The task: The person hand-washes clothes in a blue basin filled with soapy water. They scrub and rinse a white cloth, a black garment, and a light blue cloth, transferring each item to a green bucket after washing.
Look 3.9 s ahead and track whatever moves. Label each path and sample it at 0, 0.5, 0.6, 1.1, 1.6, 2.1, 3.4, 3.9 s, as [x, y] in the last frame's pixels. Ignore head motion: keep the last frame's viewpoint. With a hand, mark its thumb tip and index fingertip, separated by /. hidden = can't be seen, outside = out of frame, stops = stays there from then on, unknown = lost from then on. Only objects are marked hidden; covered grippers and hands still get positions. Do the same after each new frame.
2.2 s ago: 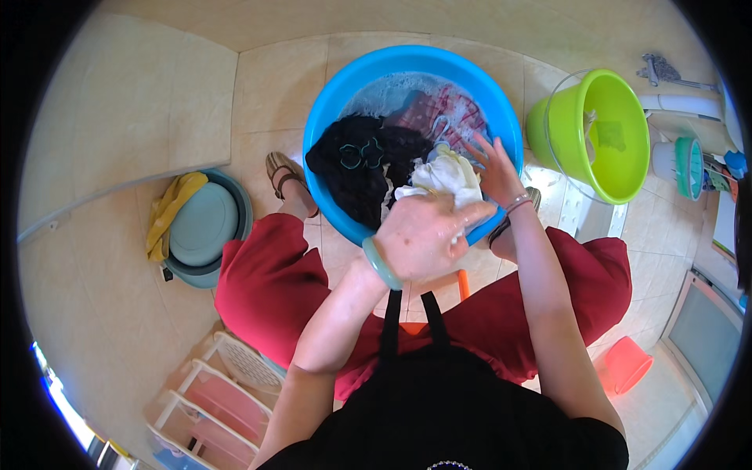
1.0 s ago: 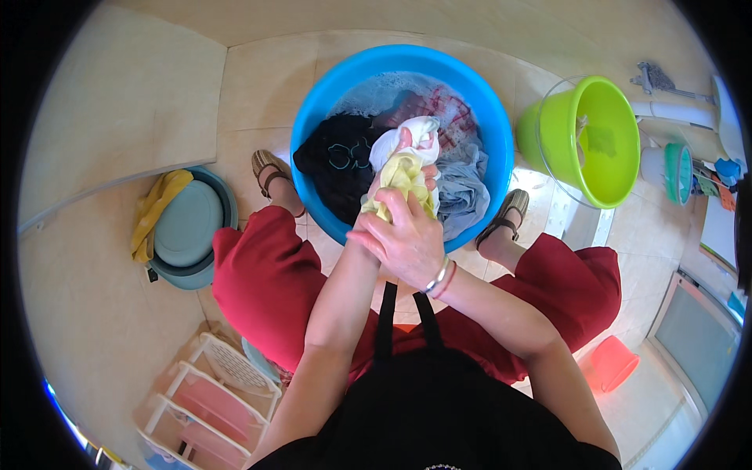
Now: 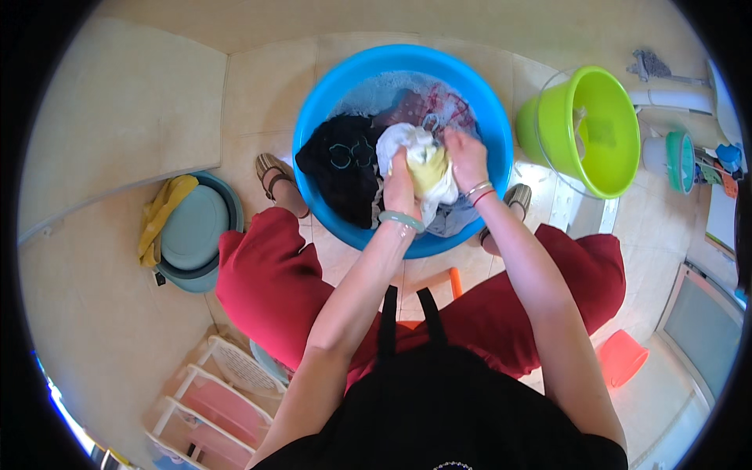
white and yellow garment: [422, 167] [418, 161] [429, 154] [413, 149] [416, 163] [402, 155] [402, 165] [401, 138]
left hand: [400, 146]/[416, 144] [385, 140]/[408, 128] [396, 142]/[413, 124] [395, 129]/[426, 126] [409, 147]/[418, 150] [404, 161]/[414, 165] [403, 170]/[417, 170] [391, 108]/[369, 94]
right hand: [449, 130]/[450, 140] [473, 152]/[468, 134] [468, 148]/[434, 141] [424, 181]/[416, 162] [430, 141]/[432, 149] [411, 178]/[418, 185] [405, 175]/[414, 174] [406, 107]/[408, 77]

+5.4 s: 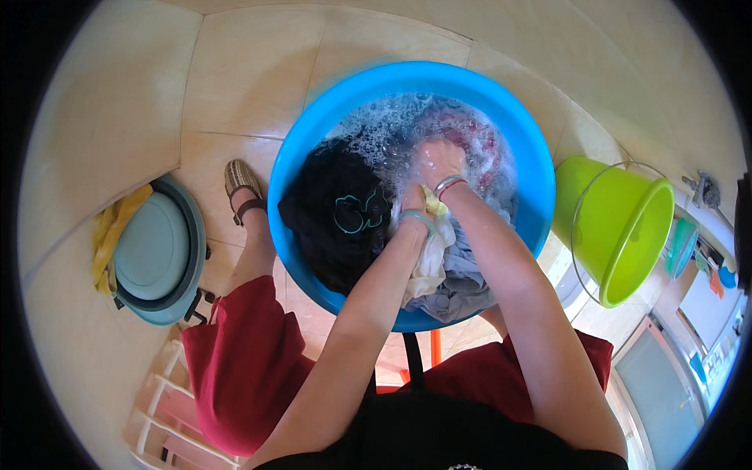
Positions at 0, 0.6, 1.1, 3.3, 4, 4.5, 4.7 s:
white and yellow garment: [432, 229] [437, 229] [429, 219] [425, 211] [427, 221] [433, 234] [437, 220]
left hand: [417, 170]/[428, 169] [425, 181]/[430, 176] [432, 181]/[438, 184] [434, 182]/[439, 182] [425, 164]/[441, 165] stops
right hand: [421, 156]/[427, 161] [425, 149]/[430, 156] [415, 202]/[423, 210] [412, 205]/[419, 214] [420, 183]/[427, 192] [429, 152]/[433, 159] [435, 148]/[438, 153]

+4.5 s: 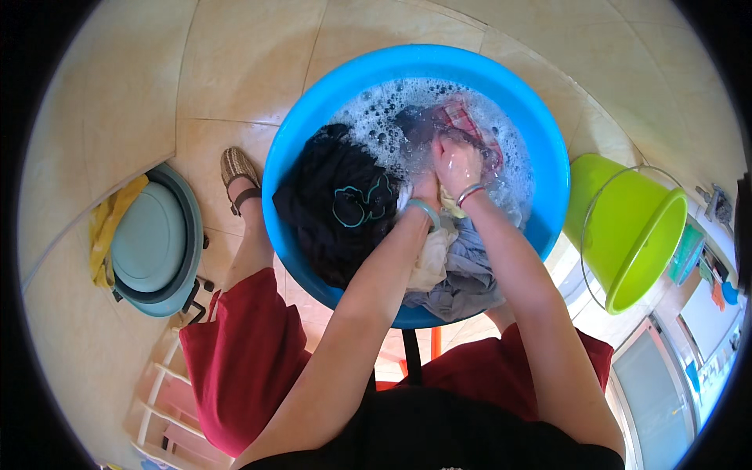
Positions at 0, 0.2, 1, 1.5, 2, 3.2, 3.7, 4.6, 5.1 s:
white and yellow garment: [441, 229] [445, 215] [433, 233] [471, 255] [427, 194] [469, 264] [461, 254] [418, 186] [439, 209]
left hand: [432, 154]/[450, 154] [436, 156]/[449, 156] [497, 247]/[493, 245] [442, 236]/[429, 187] [420, 157]/[407, 120] [441, 214]/[471, 177] [427, 190]/[440, 213] [404, 153]/[397, 113] [425, 155]/[431, 134]
right hand: [438, 142]/[442, 150] [445, 138]/[448, 143] [475, 195]/[473, 194] [496, 253]/[495, 224] [455, 169]/[459, 133] [383, 314]/[385, 307] [421, 263]/[435, 264] [450, 173]/[438, 143] [398, 282]/[393, 272]

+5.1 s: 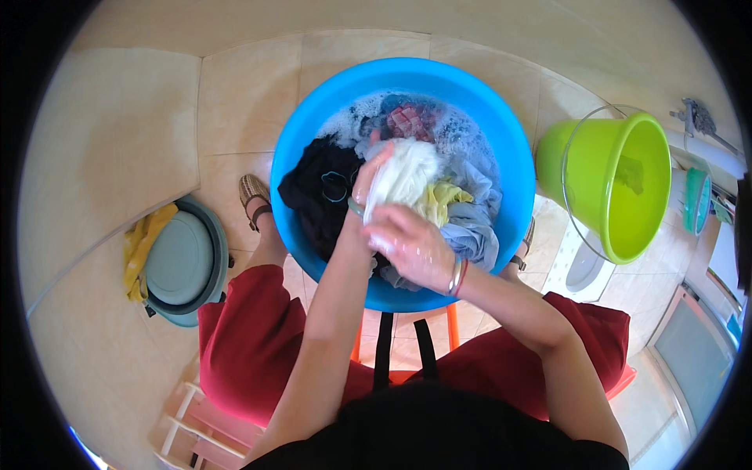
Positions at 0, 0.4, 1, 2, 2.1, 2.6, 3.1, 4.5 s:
white and yellow garment: [409, 184] [420, 212] [413, 218] [437, 230] [440, 229] [429, 177] [420, 200] [415, 208]
left hand: [392, 146]/[400, 132] [402, 182]/[408, 145] [381, 192]/[387, 173] [408, 206]/[407, 158] [412, 205]/[416, 167] [397, 141]/[366, 111] [378, 162]/[380, 161] [390, 166]/[399, 167]
right hand: [381, 246]/[373, 235] [359, 262]/[362, 244] [383, 213]/[393, 209] [450, 237]/[448, 224] [458, 246]/[454, 231] [442, 153]/[460, 124] [419, 152]/[408, 132] [420, 169]/[424, 170]

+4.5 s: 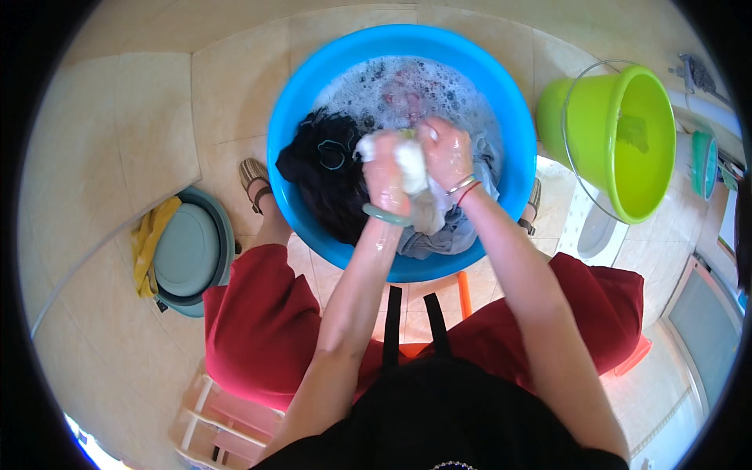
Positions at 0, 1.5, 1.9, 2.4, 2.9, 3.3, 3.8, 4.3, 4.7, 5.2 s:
white and yellow garment: [414, 172] [407, 148] [418, 140] [413, 145] [411, 164] [406, 150] [426, 151] [416, 158] [406, 150] [406, 161]
left hand: [385, 131]/[395, 132] [354, 113]/[404, 94] [373, 117]/[396, 134] [377, 108]/[366, 90] [387, 120]/[384, 111] [383, 105]/[386, 86] [369, 118]/[406, 136] [390, 128]/[399, 134] [389, 116]/[378, 97] [391, 106]/[388, 97]
right hand: [415, 131]/[420, 132] [355, 208]/[347, 186] [377, 163]/[385, 162] [436, 110]/[441, 94] [426, 124]/[425, 120] [381, 226]/[368, 216] [358, 198]/[372, 191] [432, 118]/[435, 122] [428, 129]/[414, 110] [415, 132]/[409, 126]

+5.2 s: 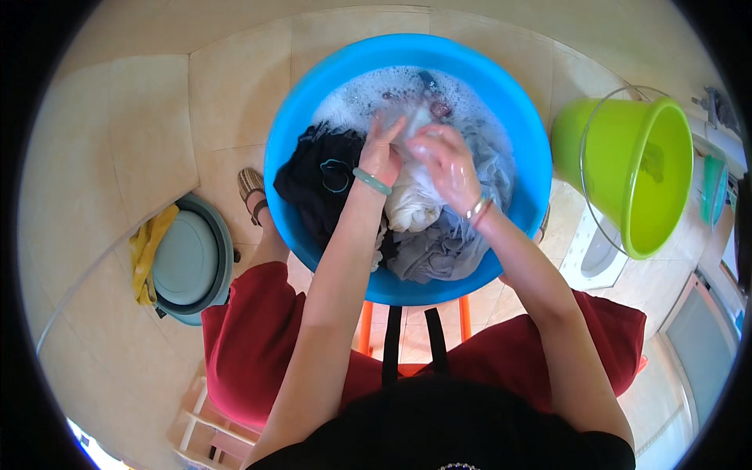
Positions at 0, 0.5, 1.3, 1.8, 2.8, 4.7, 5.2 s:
white and yellow garment: [411, 182] [421, 189] [430, 189] [417, 166] [435, 181] [475, 241] [591, 417]
left hand: [398, 121]/[395, 110] [347, 141]/[406, 140] [393, 157]/[406, 170] [396, 136]/[388, 115] [371, 140]/[422, 152] [521, 166]/[523, 132] [554, 450]/[593, 192]
right hand: [423, 154]/[417, 147] [347, 258]/[348, 245] [461, 144]/[457, 148] [445, 143]/[431, 126] [357, 247]/[370, 244] [501, 247]/[524, 182] unknown

